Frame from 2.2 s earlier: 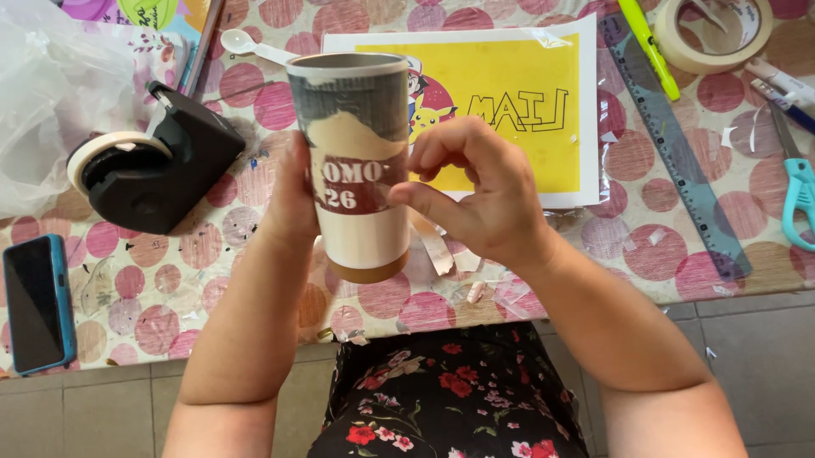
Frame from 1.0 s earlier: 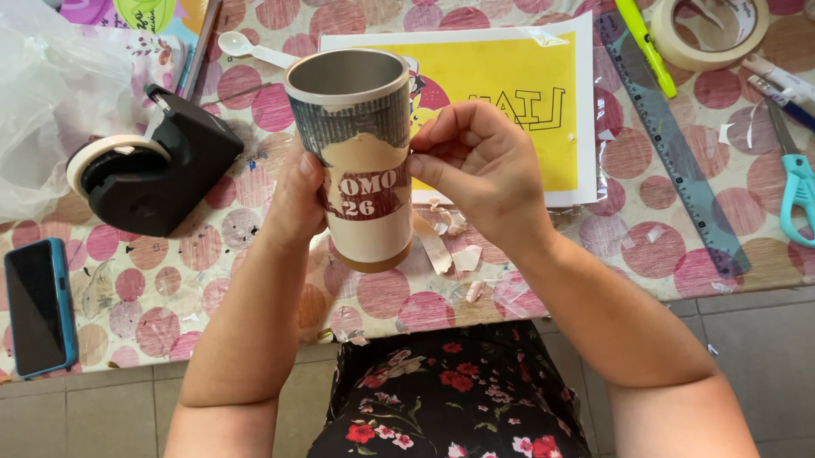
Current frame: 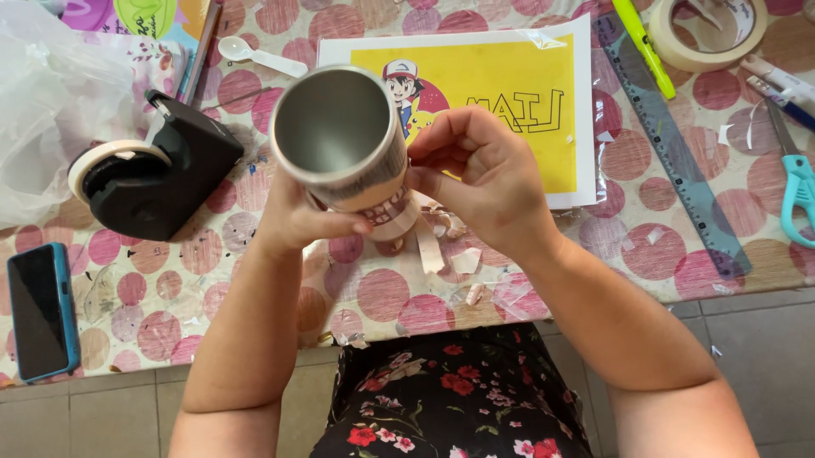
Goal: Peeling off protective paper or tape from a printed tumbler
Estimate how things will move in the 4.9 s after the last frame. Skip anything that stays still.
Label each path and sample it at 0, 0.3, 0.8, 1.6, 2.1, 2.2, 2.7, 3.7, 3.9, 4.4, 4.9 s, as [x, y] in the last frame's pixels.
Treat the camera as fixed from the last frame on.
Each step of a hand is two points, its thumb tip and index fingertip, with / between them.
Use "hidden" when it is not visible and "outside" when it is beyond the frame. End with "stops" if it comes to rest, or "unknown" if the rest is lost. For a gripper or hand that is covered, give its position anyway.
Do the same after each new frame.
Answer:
printed tumbler: [354, 155] [337, 165] [336, 177] [338, 177] [338, 177] [336, 177] [336, 177] [365, 152] [367, 155] [364, 156] [360, 159]
left hand: [362, 226]/[334, 106] [362, 231]/[345, 113] [351, 243]/[321, 118] [354, 244]/[325, 119] [355, 244]/[323, 119] [353, 245]/[322, 118] [356, 243]/[322, 119] [326, 151]/[309, 82] [324, 137]/[309, 73] [350, 151]/[301, 75] [372, 173]/[323, 80]
right hand: [410, 179]/[426, 143] [405, 196]/[454, 158] [405, 198]/[447, 171] [412, 196]/[442, 178] [412, 195]/[444, 178] [408, 196]/[445, 176] [412, 197]/[443, 180] [391, 194]/[422, 117] [397, 168]/[418, 108] [395, 168]/[414, 108] [388, 183]/[413, 118]

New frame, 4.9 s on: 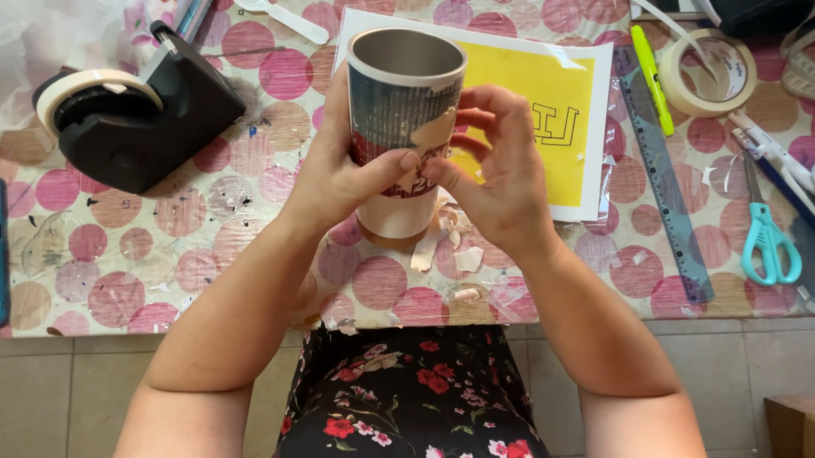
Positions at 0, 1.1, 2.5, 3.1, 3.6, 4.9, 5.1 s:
printed tumbler: [401, 137] [415, 140] stops
left hand: [414, 153]/[375, 47] [426, 174]/[377, 58] [429, 176]/[380, 56] [432, 179]/[383, 59] stops
right hand: [425, 167]/[466, 105] [474, 144]/[515, 142] [474, 145]/[514, 150] [496, 139]/[502, 164] [480, 143]/[507, 158] [474, 151]/[525, 143] [476, 151]/[526, 148]

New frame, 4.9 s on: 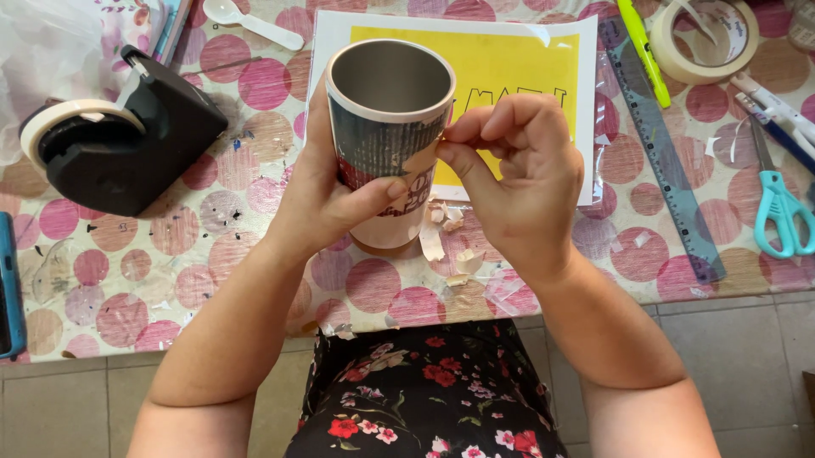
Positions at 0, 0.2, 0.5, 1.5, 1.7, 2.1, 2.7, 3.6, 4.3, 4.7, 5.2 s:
printed tumbler: [388, 142] [388, 143] [389, 143] [389, 140] [399, 140] [408, 142] [406, 160] [367, 146] [355, 155] stops
large torn piece of transfer paper: hidden hidden hidden hidden hidden [375, 118] [403, 135] [409, 137] hidden hidden hidden
left hand: [399, 183]/[342, 63] [401, 183]/[344, 64] [403, 179]/[343, 60] [406, 171]/[340, 55] [396, 165]/[342, 47] [386, 148]/[347, 55] [385, 181]/[375, 89] [395, 185]/[341, 58] [380, 201]/[341, 96] [383, 191]/[343, 97] [373, 185]/[338, 95]
right hand: [443, 148]/[492, 135] [445, 148]/[492, 140] [449, 140]/[498, 134] [446, 130]/[481, 148] [451, 128]/[495, 98] [450, 120]/[474, 68] [456, 122]/[451, 50] [439, 136]/[472, 121] [414, 155]/[400, 153] [414, 155]/[402, 153] [391, 150]/[390, 154]

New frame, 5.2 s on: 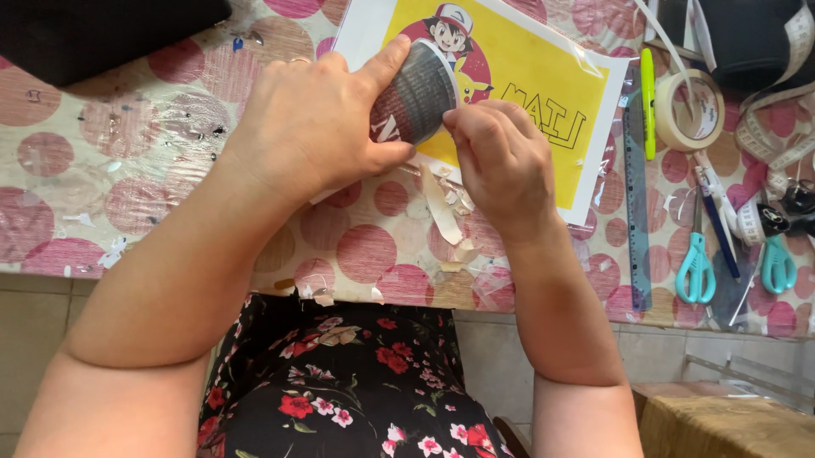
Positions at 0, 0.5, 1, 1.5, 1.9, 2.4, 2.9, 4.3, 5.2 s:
printed tumbler: [401, 107] [366, 80] [357, 75] [354, 75] [353, 68] [366, 85] [378, 107] stops
large torn piece of transfer paper: hidden [414, 117] [389, 109] [394, 121] [413, 156] [379, 208] stops
left hand: [415, 149]/[404, 36] [384, 94]/[367, 26] [378, 98]/[361, 27] [375, 93]/[355, 41] [372, 77]/[353, 15] [381, 79]/[360, 19] [398, 88]/[375, 20] [396, 80]/[369, 34] [395, 72]/[365, 33]
right hand: [453, 118]/[458, 123] [442, 146]/[433, 122] [439, 100]/[421, 96] [433, 122]/[414, 117] [424, 147]/[413, 144] [401, 144]/[421, 128] [405, 133]/[439, 131] [415, 135]/[435, 141] [418, 147]/[433, 134]

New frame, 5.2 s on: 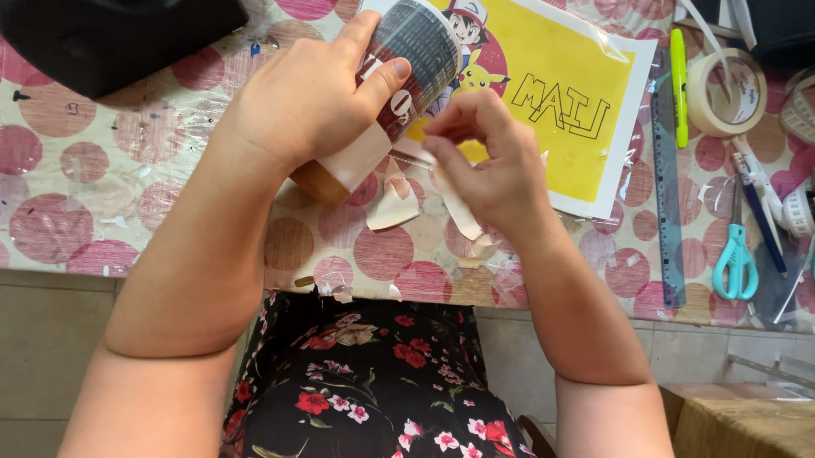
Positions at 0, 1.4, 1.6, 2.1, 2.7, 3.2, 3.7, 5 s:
printed tumbler: [385, 102] [401, 93] [444, 84] [471, 103] [462, 106] [458, 103] [456, 103] [456, 113]
left hand: [400, 68]/[370, 30] [418, 68]/[390, 2] [448, 64]/outside [466, 79]/outside [470, 92]/outside [464, 85]/outside [462, 73]/outside [465, 79]/[466, 20]
right hand: [426, 144]/[439, 129] [417, 124]/[462, 113] [481, 91]/[517, 96] [591, 61]/[598, 47] [559, 80]/[578, 56] [545, 75]/[570, 52] [557, 71]/[569, 55] [563, 68]/[570, 60]

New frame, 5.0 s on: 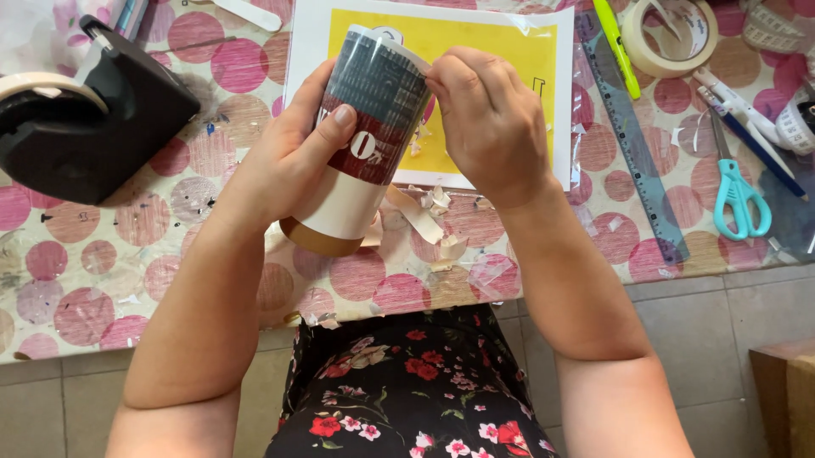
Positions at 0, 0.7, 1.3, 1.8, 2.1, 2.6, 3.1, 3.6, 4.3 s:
printed tumbler: [360, 140] [357, 129] [342, 91] [373, 81] [381, 94] [381, 81] [389, 95] [309, 50] [270, 41]
left hand: [347, 113]/[349, 60] [335, 103]/[344, 47] [288, 73]/[257, 7] [381, 142]/[321, 31] [410, 174]/[337, 23] [313, 99]/[340, 27] [367, 192]/[347, 44] [321, 125]/[265, 0] [333, 135]/[260, 23]
right hand: [437, 76]/[438, 68] [585, 22]/[563, 16] [345, 165]/[399, 47] [450, 91]/[423, 33] [418, 82]/outside outside outside [351, 83]/outside [348, 105]/[372, 76]

